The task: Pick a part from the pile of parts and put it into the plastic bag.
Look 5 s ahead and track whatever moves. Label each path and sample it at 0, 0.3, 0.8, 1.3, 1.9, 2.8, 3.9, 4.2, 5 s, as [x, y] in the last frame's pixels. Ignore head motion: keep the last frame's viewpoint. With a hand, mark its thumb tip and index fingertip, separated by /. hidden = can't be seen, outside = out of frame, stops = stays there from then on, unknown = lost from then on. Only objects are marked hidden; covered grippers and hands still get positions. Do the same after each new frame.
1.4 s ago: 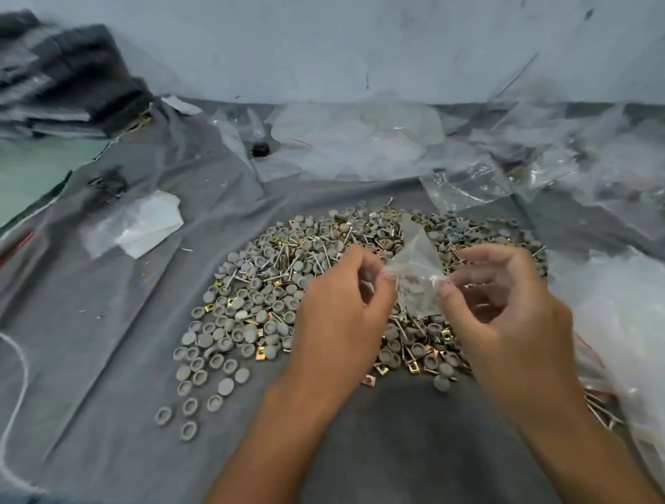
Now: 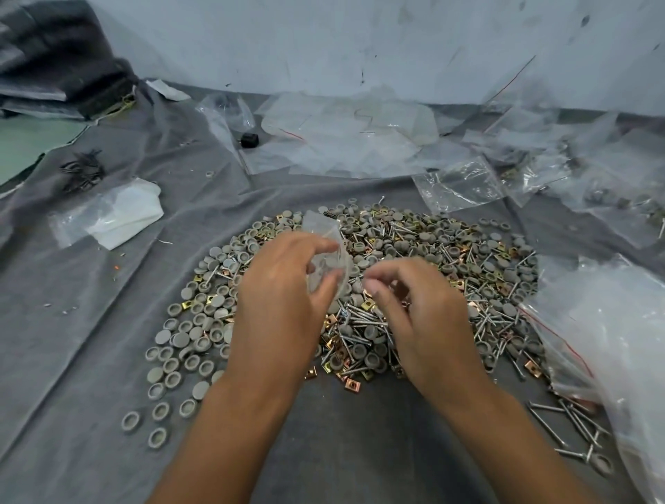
small clear zip bag: [326, 255] [352, 259] [296, 253] [333, 281] [340, 285] [340, 290] [332, 285] [332, 285] [343, 286]
gray plastic cap: [429, 392] [429, 392] [429, 392] [429, 392] hidden hidden hidden [410, 400] hidden
left hand: [340, 273]/[333, 245] [364, 289]/[359, 247] [300, 281]/[294, 234] [347, 301]/[347, 253] [356, 308]/[355, 255] [350, 306]/[352, 258] [344, 303]/[347, 253] [343, 301]/[345, 251] [350, 307]/[358, 265]
right hand: [368, 281]/[365, 278] [364, 274]/[367, 267] [368, 340]/[357, 324] [365, 354]/[358, 330] [367, 327]/[362, 325] [367, 345]/[368, 336] [355, 387]/[360, 358] [412, 405]/[390, 374] [339, 306]/[349, 295]

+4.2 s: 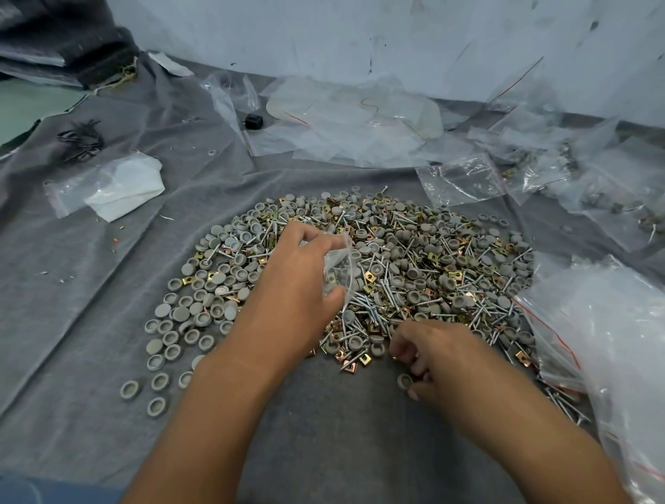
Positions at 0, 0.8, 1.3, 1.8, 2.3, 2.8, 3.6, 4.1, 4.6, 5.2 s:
small clear zip bag: [336, 267] [346, 269] [344, 272] [346, 273] [335, 265] [335, 264] [334, 265] [351, 273] [350, 273] [314, 224]
gray plastic cap: hidden hidden [380, 350] [358, 277] hidden hidden hidden hidden hidden hidden
silver screw: hidden hidden hidden hidden hidden hidden [376, 311] [354, 288] [354, 281] hidden
left hand: [346, 283]/[350, 234] [352, 290]/[362, 248] [350, 290]/[355, 237] [358, 289]/[368, 253] [345, 282]/[349, 232] [347, 281]/[348, 229] [346, 282]/[347, 230] [359, 296]/[368, 245] [364, 291]/[368, 245] [333, 237]/[307, 185]
right hand: [406, 387]/[388, 356] [343, 287]/[353, 276] [368, 358]/[365, 326] [351, 285]/[354, 271] [356, 318]/[360, 308] [359, 322]/[353, 305] [382, 317]/[381, 315] [369, 289]/[362, 280] [369, 281]/[365, 267] [358, 323]/[363, 295]

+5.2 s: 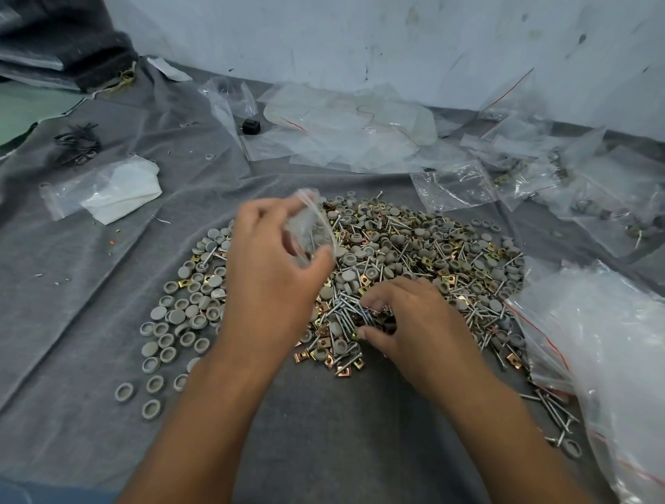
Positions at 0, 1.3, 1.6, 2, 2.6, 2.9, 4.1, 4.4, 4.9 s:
small clear zip bag: [311, 228] [345, 274] [345, 274] [329, 263] [315, 253] [318, 257] [305, 245] [307, 249] [325, 265]
left hand: [329, 241]/[304, 189] [362, 291]/[363, 243] [363, 291]/[365, 245] [344, 285]/[340, 227] [332, 272]/[322, 214] [336, 274]/[326, 217] [318, 263]/[307, 206] [320, 266]/[307, 212] [336, 286]/[341, 229]
right hand: [353, 326]/[358, 298] [363, 282]/[362, 275] [359, 278]/[359, 267] [372, 309]/[367, 298] [345, 311]/[350, 307] [365, 278]/[364, 281] [320, 335]/[311, 314] [324, 337]/[319, 322] [368, 276]/[357, 267]

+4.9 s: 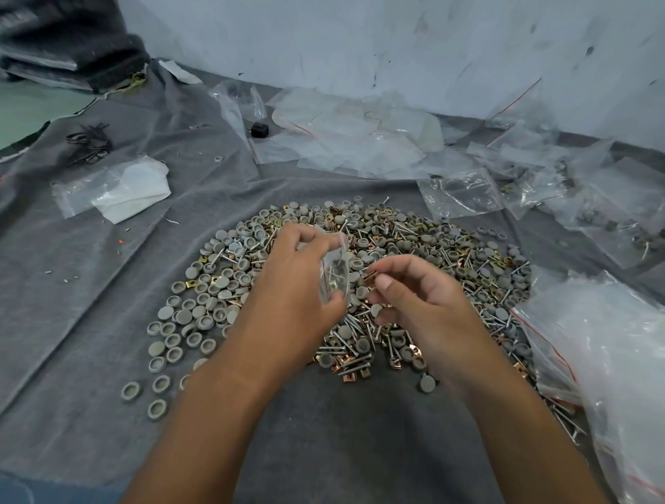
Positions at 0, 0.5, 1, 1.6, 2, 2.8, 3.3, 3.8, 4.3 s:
small clear zip bag: [334, 269] [346, 275] [344, 277] [327, 258] [327, 258] [330, 256] [329, 256] [334, 266] [342, 281]
silver screw: hidden hidden hidden [355, 368] [362, 381] stops
left hand: [344, 290]/[351, 233] [364, 293]/[367, 244] [361, 294]/[365, 244] [331, 271]/[338, 223] [329, 270]/[339, 221] [327, 259]/[339, 219] [325, 260]/[338, 219] [348, 279]/[343, 226] [359, 293]/[359, 235]
right hand: [376, 281]/[366, 272] [359, 279]/[364, 267] [361, 282]/[360, 255] [341, 381]/[346, 358] [368, 347]/[371, 344] [370, 360]/[368, 340] [346, 370]/[339, 369] [347, 348]/[349, 342] [357, 258]/[372, 251]

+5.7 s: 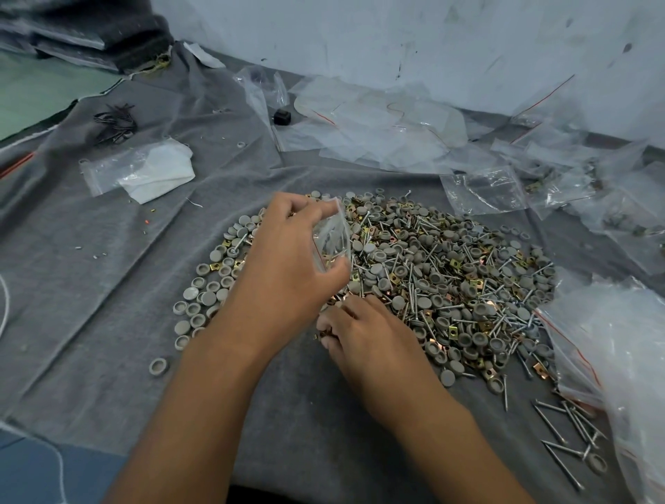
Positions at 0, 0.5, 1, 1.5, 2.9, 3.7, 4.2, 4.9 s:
small clear zip bag: [330, 238] [335, 240] [361, 262] [363, 245] [483, 288] [519, 292] [523, 275] [496, 269]
left hand: [351, 258]/[339, 194] [352, 261]/[344, 196] [374, 281]/[380, 221] [405, 280]/[369, 207] [474, 251]/[445, 227] [477, 250]/[442, 233] [476, 241]/[430, 211] [446, 222]/[397, 197]
right hand: [319, 328]/[318, 317] [326, 311]/[323, 309] [389, 257]/[380, 240] [396, 250]/[392, 245] [478, 252]/[460, 253] [498, 252]/[483, 250] [523, 242]/[493, 246] [493, 233]/[475, 232]

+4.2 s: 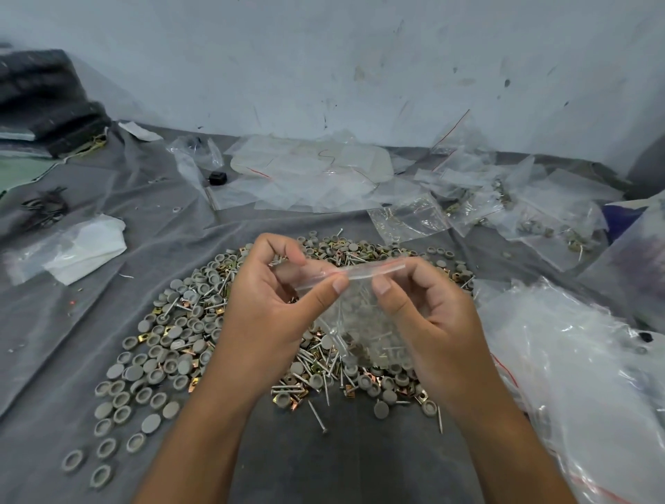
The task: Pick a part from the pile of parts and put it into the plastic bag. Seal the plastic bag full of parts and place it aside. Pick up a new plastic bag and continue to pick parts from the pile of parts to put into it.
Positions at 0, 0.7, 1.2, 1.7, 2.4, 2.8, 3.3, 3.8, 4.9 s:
small clear zip bag: [355, 312] [339, 304] [342, 308] [390, 282] [489, 217] stops
clear zip bag with red strip: hidden hidden hidden hidden [582, 422] [597, 419] [597, 400] [590, 359] [306, 279]
left hand: [344, 280]/[306, 259] [314, 269]/[275, 251] [325, 275]/[284, 258] [306, 259]/[287, 234] [302, 250]/[298, 233] [326, 267]/[315, 246] [328, 270]/[319, 246] [343, 273]/[333, 259] [292, 285]/[302, 257]
right hand: [379, 276]/[364, 282] [356, 272]/[343, 272] [346, 274]/[337, 271] [391, 221]/[388, 222] outside/[554, 386] [580, 473]/[581, 436] [618, 420]/[617, 431] [630, 341]/[631, 350] [340, 369]/[343, 349]

